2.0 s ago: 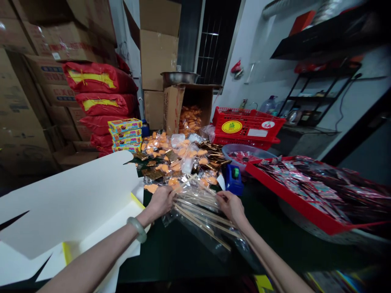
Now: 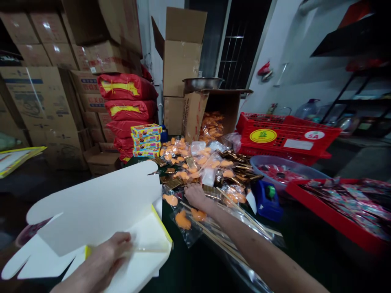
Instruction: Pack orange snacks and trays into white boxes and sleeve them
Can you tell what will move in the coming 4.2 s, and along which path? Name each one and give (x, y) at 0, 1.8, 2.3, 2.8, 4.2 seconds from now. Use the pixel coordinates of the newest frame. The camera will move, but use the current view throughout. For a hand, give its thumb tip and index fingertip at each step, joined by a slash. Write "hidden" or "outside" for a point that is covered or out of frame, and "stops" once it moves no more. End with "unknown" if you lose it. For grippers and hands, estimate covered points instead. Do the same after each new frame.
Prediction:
small wrapped foil tray: hidden hidden hidden (193, 159) (167, 216)
large foil tray: hidden hidden hidden (200, 169) (173, 210)
right hand: (186, 193)/(187, 192) (234, 145)/(230, 144) (191, 141)/(192, 141) (197, 152)/(193, 149) (213, 172)/(214, 177)

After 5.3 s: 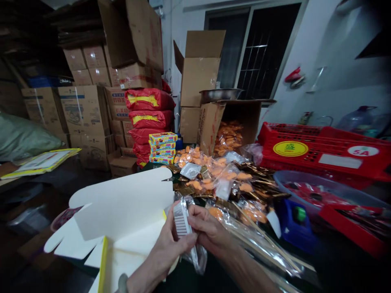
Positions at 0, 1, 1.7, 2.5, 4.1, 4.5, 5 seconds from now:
small wrapped foil tray: (182, 223) (156, 245) stops
large foil tray: (197, 240) (250, 275) stops
bunch of wrapped orange snacks: (212, 220) (212, 220) (213, 216) (201, 202) hidden (143, 202) (136, 216)
orange snack in clear wrapper: (192, 228) (192, 228) (192, 228) (200, 241) stops
left hand: (196, 234)/(183, 203) (154, 276)/(166, 229) (176, 249)/(185, 229) (202, 200)/(203, 196) unknown
right hand: (187, 216)/(191, 223) (179, 267)/(172, 235) (216, 236)/(205, 221) (210, 195)/(211, 188) unknown

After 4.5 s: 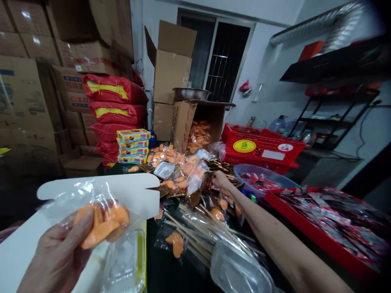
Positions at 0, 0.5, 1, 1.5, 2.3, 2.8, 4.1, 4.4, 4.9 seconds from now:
white folding box with yellow printed outside: (98, 252) (98, 252) (98, 252) (98, 252) (115, 266) (117, 270) (103, 265) stops
small wrapped foil tray: (124, 260) (124, 260) (124, 260) (132, 258) (131, 264) stops
bunch of wrapped orange snacks: (101, 223) (90, 246) (78, 268) (68, 288) (98, 275) outside outside (102, 289) outside
small red sachet: hidden (210, 170) (66, 275) outside outside hidden hidden hidden hidden

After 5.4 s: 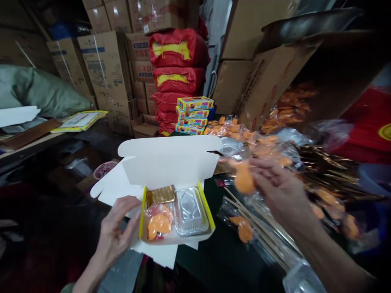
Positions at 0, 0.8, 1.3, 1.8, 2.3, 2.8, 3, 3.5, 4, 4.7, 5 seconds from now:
white folding box with yellow printed outside: (174, 208) (174, 208) (180, 213) (178, 227) (173, 194) (172, 193) (172, 193) (170, 194) (171, 194) (172, 198) (172, 200)
orange snack in clear wrapper: (244, 177) (162, 204) (162, 204) hidden hidden hidden hidden hidden hidden hidden hidden
left hand: (141, 213)/(144, 204) (133, 175)/(130, 177) (146, 197)/(149, 185) (146, 251)/(147, 215) unknown
right hand: (244, 172)/(242, 165) (217, 168)/(216, 162) (214, 184)/(209, 174) (215, 259)/(206, 205) (198, 199)/(193, 177) (216, 168)/(210, 163) (216, 166)/(221, 170) (212, 170)/(207, 176) (217, 171)/(214, 180) (215, 179)/(206, 171) (216, 184)/(208, 175)

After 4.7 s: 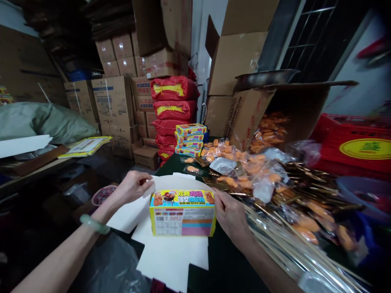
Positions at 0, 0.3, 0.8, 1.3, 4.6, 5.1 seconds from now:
left hand: (152, 183)/(150, 189) (151, 189)/(159, 187) (170, 197)/(164, 201) (172, 215)/(181, 196) unknown
right hand: (216, 194)/(208, 188) (217, 199)/(210, 191) (217, 198)/(206, 189) (214, 201)/(207, 195) outside outside

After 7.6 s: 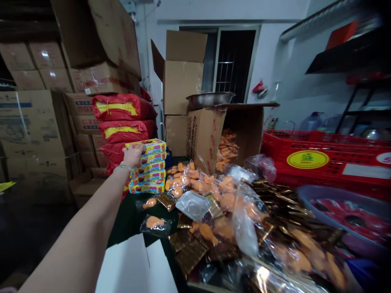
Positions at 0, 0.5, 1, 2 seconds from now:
left hand: (141, 158)/(145, 149) (137, 162)/(143, 150) outside unknown

